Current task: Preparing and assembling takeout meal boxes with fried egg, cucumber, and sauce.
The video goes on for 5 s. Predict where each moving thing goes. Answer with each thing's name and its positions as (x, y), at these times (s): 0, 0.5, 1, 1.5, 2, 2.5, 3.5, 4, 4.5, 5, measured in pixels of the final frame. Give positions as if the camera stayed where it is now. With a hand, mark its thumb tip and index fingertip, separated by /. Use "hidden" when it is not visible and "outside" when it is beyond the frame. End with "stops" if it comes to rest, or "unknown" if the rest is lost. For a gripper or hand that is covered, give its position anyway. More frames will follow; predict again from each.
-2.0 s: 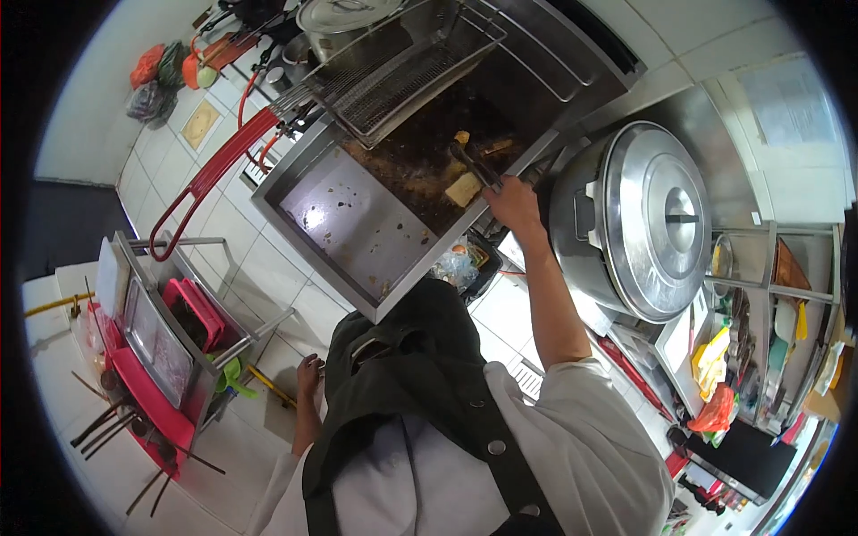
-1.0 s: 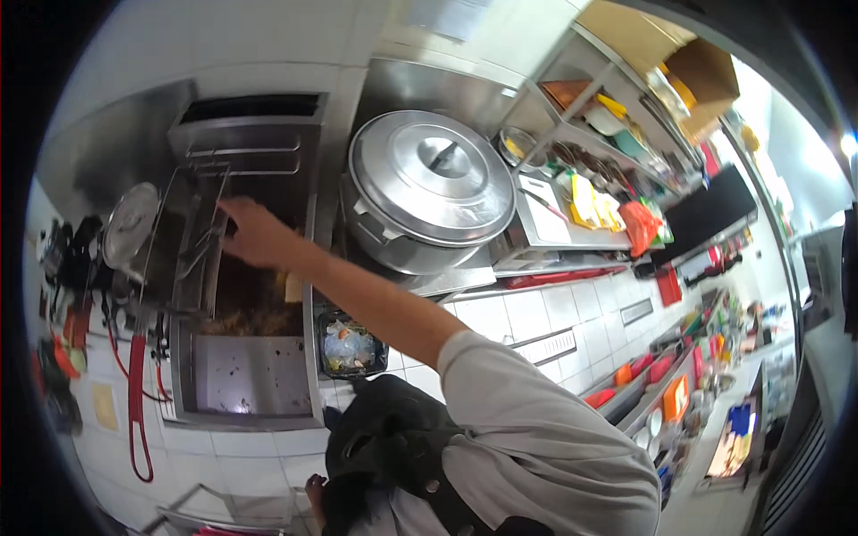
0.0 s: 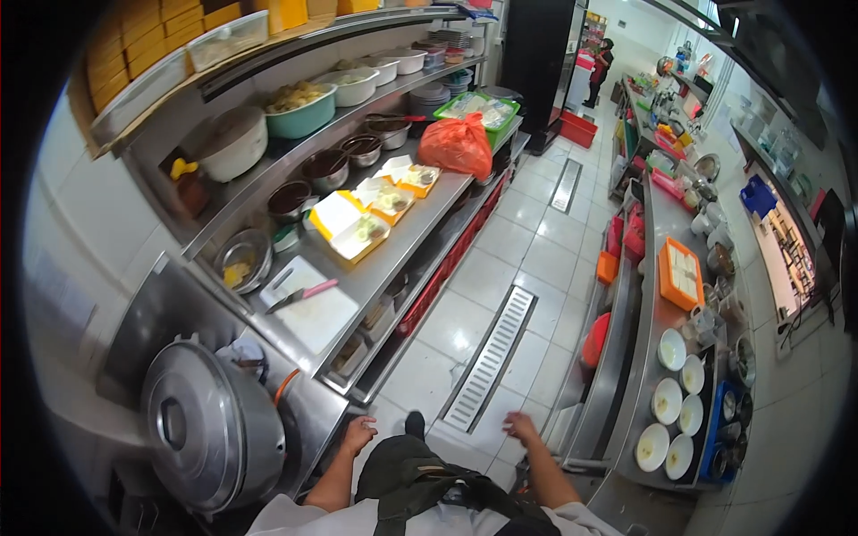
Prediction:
small cup of brown sauce: (426, 177) (426, 177) (426, 177) (426, 177) (428, 189) (427, 191) (421, 196) (425, 197) (428, 176) (430, 178)
left hand: (375, 433)/(374, 424) (436, 309)/(437, 308) (412, 188)/(409, 186) (419, 182)/(414, 180) (422, 177)/(419, 177) (420, 180)/(416, 181) (415, 192)/(410, 193) (419, 201)/(417, 201) (438, 175)/(436, 174) (458, 87)/(454, 82)
right hand: (507, 417)/(505, 416) (544, 415)/(543, 415) (544, 357)/(542, 361) (530, 234)/(526, 235) (434, 188)/(430, 189) (433, 190)/(430, 190) (431, 189)/(428, 188) (435, 188)/(426, 183) (494, 209)/(490, 214) (522, 233)/(523, 238)

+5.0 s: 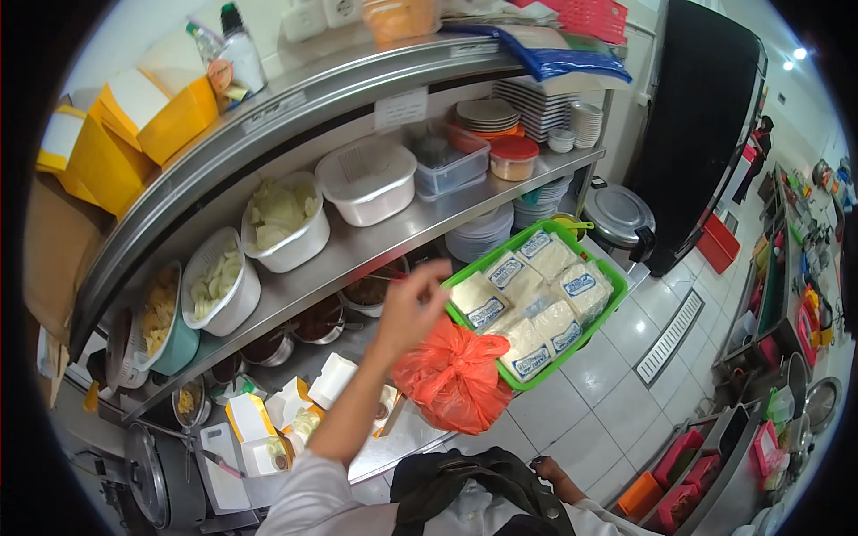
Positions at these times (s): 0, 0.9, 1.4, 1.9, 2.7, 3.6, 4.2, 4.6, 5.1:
left hand: (444, 291)/(442, 271) (421, 187)/(417, 169) (452, 215)/(441, 203) (508, 431)/(516, 423) (414, 512)/(425, 515) (264, 503)/(268, 513) stops
right hand: (529, 463)/(529, 464) (559, 459)/(559, 454) (557, 443)/(556, 444) (563, 454)/(564, 446) (512, 438)/(511, 438) (417, 410)/(425, 393) stops

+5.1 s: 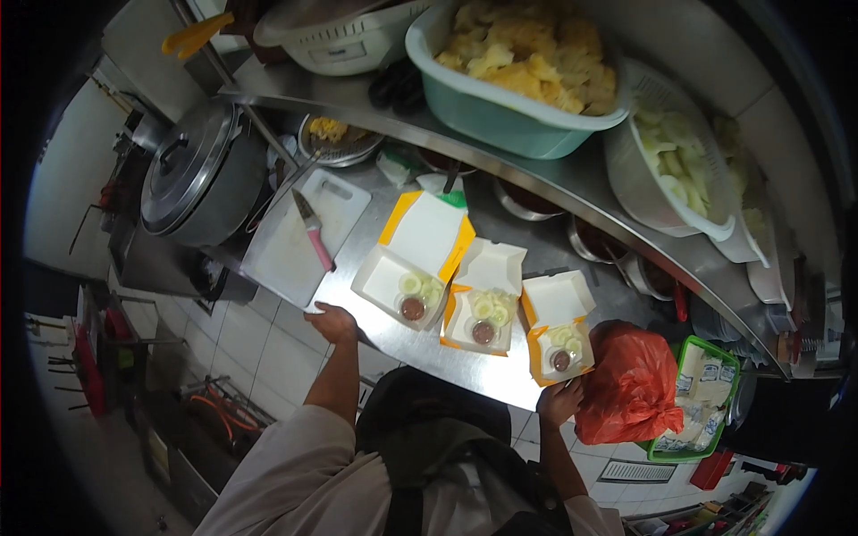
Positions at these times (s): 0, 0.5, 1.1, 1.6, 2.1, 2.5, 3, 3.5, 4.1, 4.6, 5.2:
left hand: (318, 302)/(310, 313) (310, 294)/(304, 307) (525, 344)/(529, 342) (545, 505)/(549, 504) (540, 469)/(539, 464) (531, 445)/(528, 441) (521, 472)/(512, 472) (460, 426)/(454, 423) (544, 452)/(542, 446) (532, 447)/(533, 439) (522, 443)/(517, 437)
right hand: (566, 379)/(581, 374) (553, 375)/(570, 367) (516, 441)/(529, 427) outside (428, 504)/(426, 501) (460, 520)/(457, 518) (483, 525)/(483, 524) (557, 510)/(560, 504) outside/(480, 535) (499, 515)/(500, 513) (513, 511)/(512, 509)

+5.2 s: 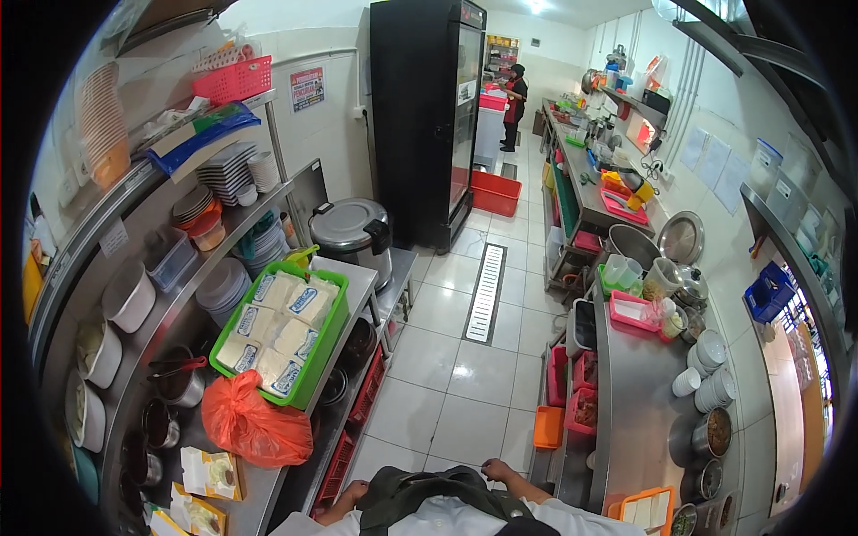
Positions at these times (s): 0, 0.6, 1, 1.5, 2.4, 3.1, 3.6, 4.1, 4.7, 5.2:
left hand: (373, 485)/(371, 488) (423, 460)/(429, 469) (464, 507)/(480, 504) (464, 523)/(486, 517) (398, 535)/(401, 529) outside outside stops
right hand: (479, 471)/(481, 469) (491, 491)/(494, 494) (490, 487)/(491, 489) (492, 486)/(494, 487) (485, 465)/(483, 466) (362, 484)/(363, 481) (256, 463)/(254, 458) (257, 461)/(262, 455) (260, 458)/(263, 452) (264, 445)/(264, 441)

